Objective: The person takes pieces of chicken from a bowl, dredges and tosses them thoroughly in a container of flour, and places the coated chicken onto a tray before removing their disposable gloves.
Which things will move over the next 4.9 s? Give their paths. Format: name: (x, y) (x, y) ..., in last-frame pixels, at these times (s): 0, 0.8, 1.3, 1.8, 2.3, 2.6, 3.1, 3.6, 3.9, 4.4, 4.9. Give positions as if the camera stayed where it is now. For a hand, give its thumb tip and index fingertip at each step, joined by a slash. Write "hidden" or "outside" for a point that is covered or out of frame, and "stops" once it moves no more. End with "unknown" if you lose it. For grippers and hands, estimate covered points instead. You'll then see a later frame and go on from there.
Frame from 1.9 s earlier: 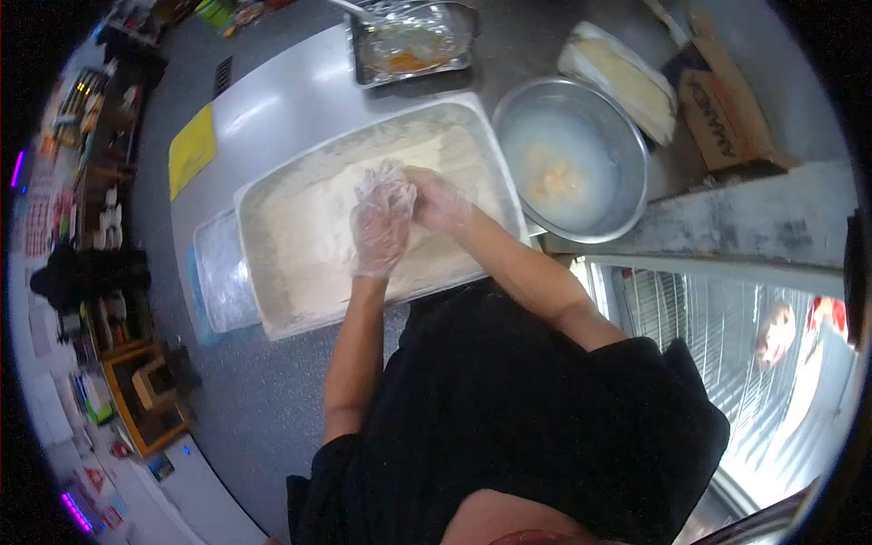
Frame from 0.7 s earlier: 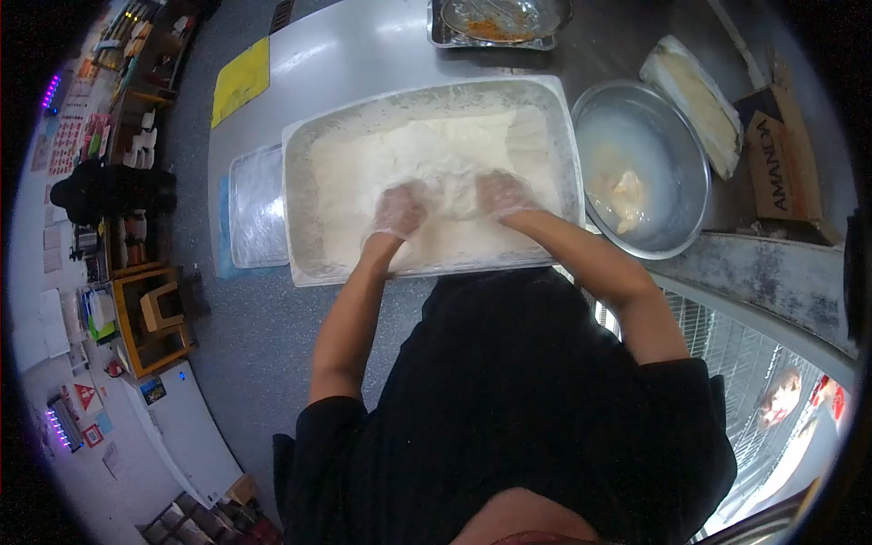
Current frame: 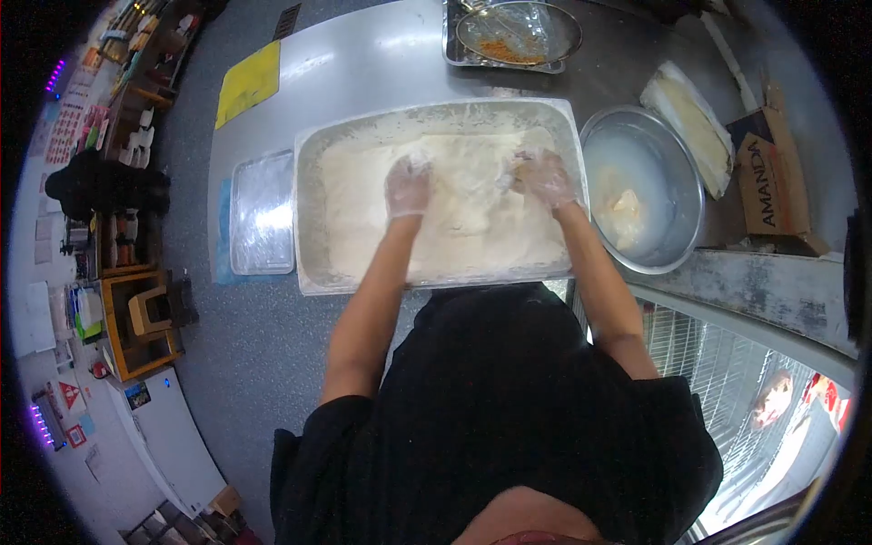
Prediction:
left hand: (427, 162)/(423, 158) (455, 169)/(448, 170) (427, 221)/(403, 208) (438, 224)/(419, 214) (402, 195)/(396, 185) (379, 208)/(376, 204) (412, 186)/(401, 180) (424, 173)/(413, 172) (450, 178)/(444, 154) (516, 176)/(502, 148) (479, 221)/(480, 204)
right hand: (512, 164)/(514, 158) (481, 161)/(467, 167) (485, 165)/(486, 161) (631, 165)/(627, 155) (591, 183)/(585, 166) (455, 226)/(451, 225) (447, 163)/(448, 158) (441, 180)/(435, 170) (471, 175)/(461, 166) (604, 157)/(596, 153) (655, 204)/(653, 193)

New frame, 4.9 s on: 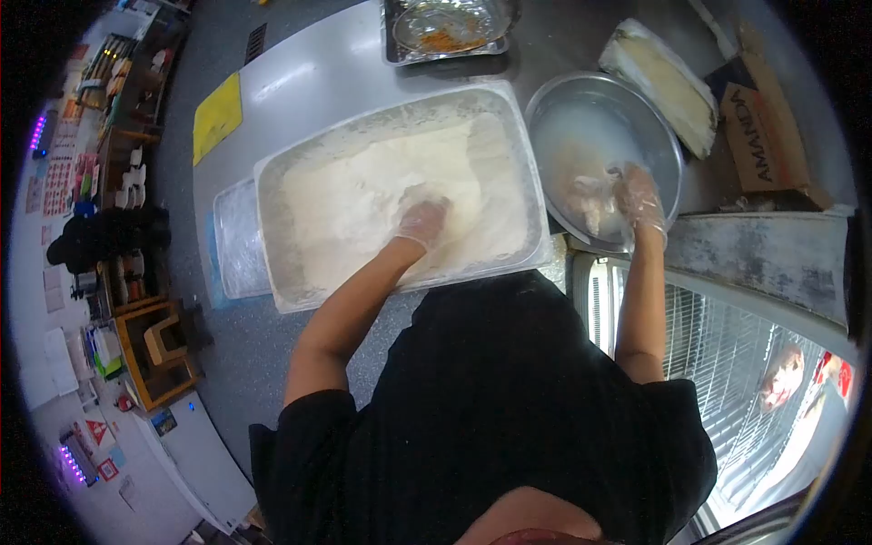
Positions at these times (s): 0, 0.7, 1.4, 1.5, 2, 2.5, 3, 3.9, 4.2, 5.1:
floured chicken pieces: hidden hidden (383, 190) (374, 186) (400, 192) (404, 180) (437, 166) (655, 176) (571, 159) hidden
left hand: (439, 219)/(439, 202) (375, 257)/(373, 252) (335, 206)/(337, 203) (366, 198)/(358, 185) (366, 195)/(354, 195) (361, 186)/(363, 170) (386, 174)/(375, 171) (571, 171)/(577, 166) (446, 184)/(437, 166) (328, 217)/(323, 211)
right hand: (622, 175)/(620, 162) (356, 211)/(338, 199) (390, 191)/(389, 176) (383, 182)/(383, 166) (401, 188)/(402, 182) (414, 160)/(409, 161) (441, 160)/(445, 157) (657, 182)/(654, 172) (580, 161)/(572, 149) (427, 204)/(412, 179)

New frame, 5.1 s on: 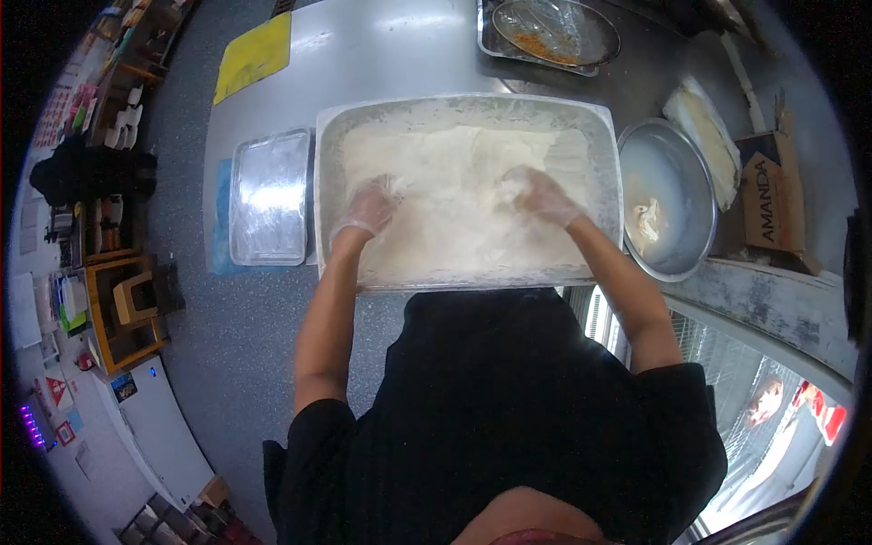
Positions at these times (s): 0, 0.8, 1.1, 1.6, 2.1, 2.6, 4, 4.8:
floured chicken pieces: hidden hidden hidden (574, 208) (528, 193) (583, 185) (661, 220) (662, 221)
left hand: (403, 191)/(393, 184) (382, 192)/(381, 183) (377, 211)/(377, 203) (369, 191)/(365, 183) (440, 178)/(429, 169) (538, 181)/(525, 172) (449, 186)/(422, 157) (559, 228)/(547, 191)
right hand: (514, 202)/(503, 174) (545, 194)/(548, 185) (560, 209)/(562, 206) (567, 194)/(574, 188) (533, 192)/(533, 182) (584, 192)/(584, 184) (677, 228)/(674, 213) (679, 227)/(680, 213)

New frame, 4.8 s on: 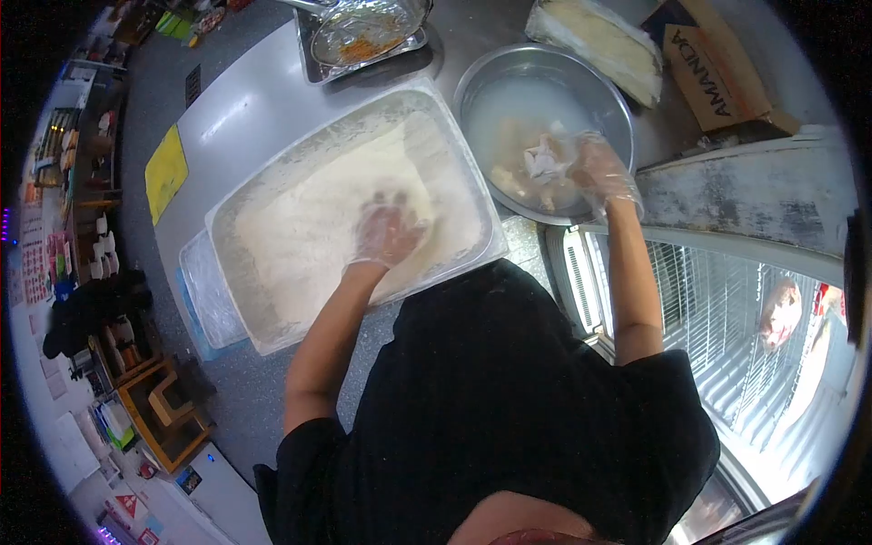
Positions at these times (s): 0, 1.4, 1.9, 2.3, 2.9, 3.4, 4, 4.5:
raw chicken strips: hidden hidden hidden (567, 132) (577, 124) (547, 120) (363, 205) (363, 205)
left hand: (424, 223)/(403, 190) (383, 228)/(367, 208) (354, 238)/(340, 222) (335, 244)/(324, 230) (330, 237)/(321, 224) (313, 244)/(305, 231) (285, 259)/(277, 247) (294, 254)/(284, 242)
right hand: (574, 154)/(570, 137) (547, 152)/(552, 131) (541, 145)/(537, 136) (552, 132)/(552, 122) (565, 127)/(558, 113) (525, 130)/(520, 109) (341, 193)/(323, 170) (532, 164)/(524, 124)

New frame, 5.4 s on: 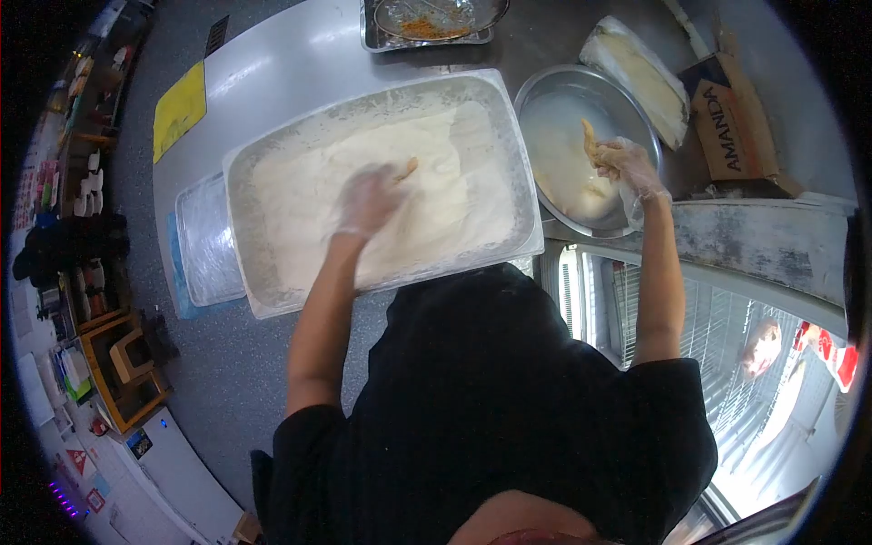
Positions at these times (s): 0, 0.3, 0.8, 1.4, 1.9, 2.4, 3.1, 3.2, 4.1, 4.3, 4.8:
raw chicken strips: (594, 147) (596, 154) (553, 133) (413, 192) stops
raw chicken strips: hidden hidden hidden hidden hidden hidden (566, 195) (564, 193) (466, 132) (356, 172) (356, 172)
left hand: (402, 184)/(393, 167) (463, 168)/(453, 157) (292, 186)/(286, 179) (283, 218)/(285, 205) (283, 222)/(282, 209) (288, 207)/(283, 202) (287, 210)/(285, 203) (292, 216)/(287, 204) (296, 209)/(294, 200) (292, 218)/(292, 200) (289, 216)/(291, 203)
right hand: (602, 148)/(598, 146) (611, 148)/(606, 146) (565, 155)/(558, 123) (398, 146)/(385, 142) (572, 175)/(580, 137) (574, 206)/(579, 188) (579, 215)/(578, 205) (578, 206)/(575, 197) (454, 155)/(446, 135) (430, 140)/(424, 123) (561, 195)/(567, 176)

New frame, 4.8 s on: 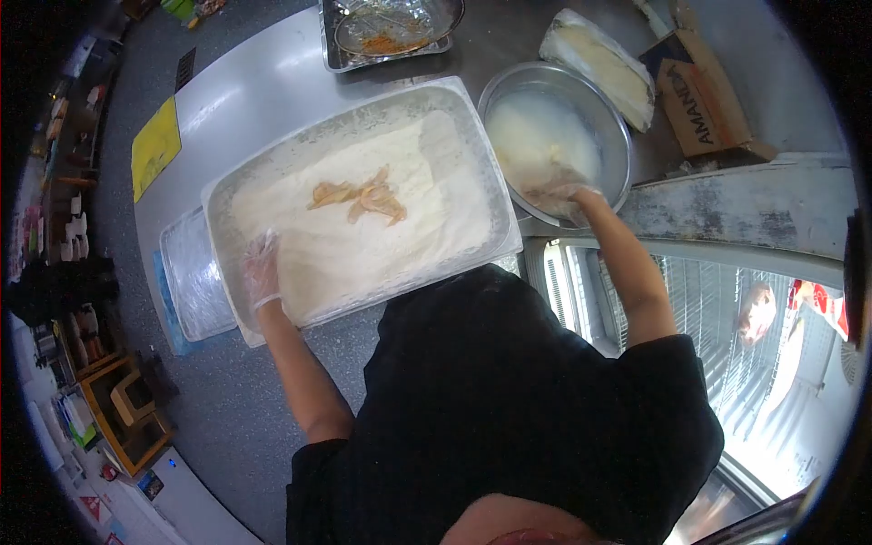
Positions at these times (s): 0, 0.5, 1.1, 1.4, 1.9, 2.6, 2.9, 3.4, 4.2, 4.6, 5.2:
raw chicken strips: hidden (523, 181) (538, 163) (549, 147) (383, 199) stops
raw chicken strips: hidden hidden hidden hidden hidden hidden hidden (539, 171) (427, 166) (416, 178) (416, 178)
right hand: (534, 192)/(538, 172) (530, 198)/(522, 187) (539, 172)/(528, 149) (545, 152)/(543, 129) (431, 149)/(401, 123) (515, 155)/(527, 148) (510, 174)/(509, 162) (549, 158)/(542, 142) (420, 167)/(397, 144) (532, 109)/(533, 94) (498, 123)/(502, 117)

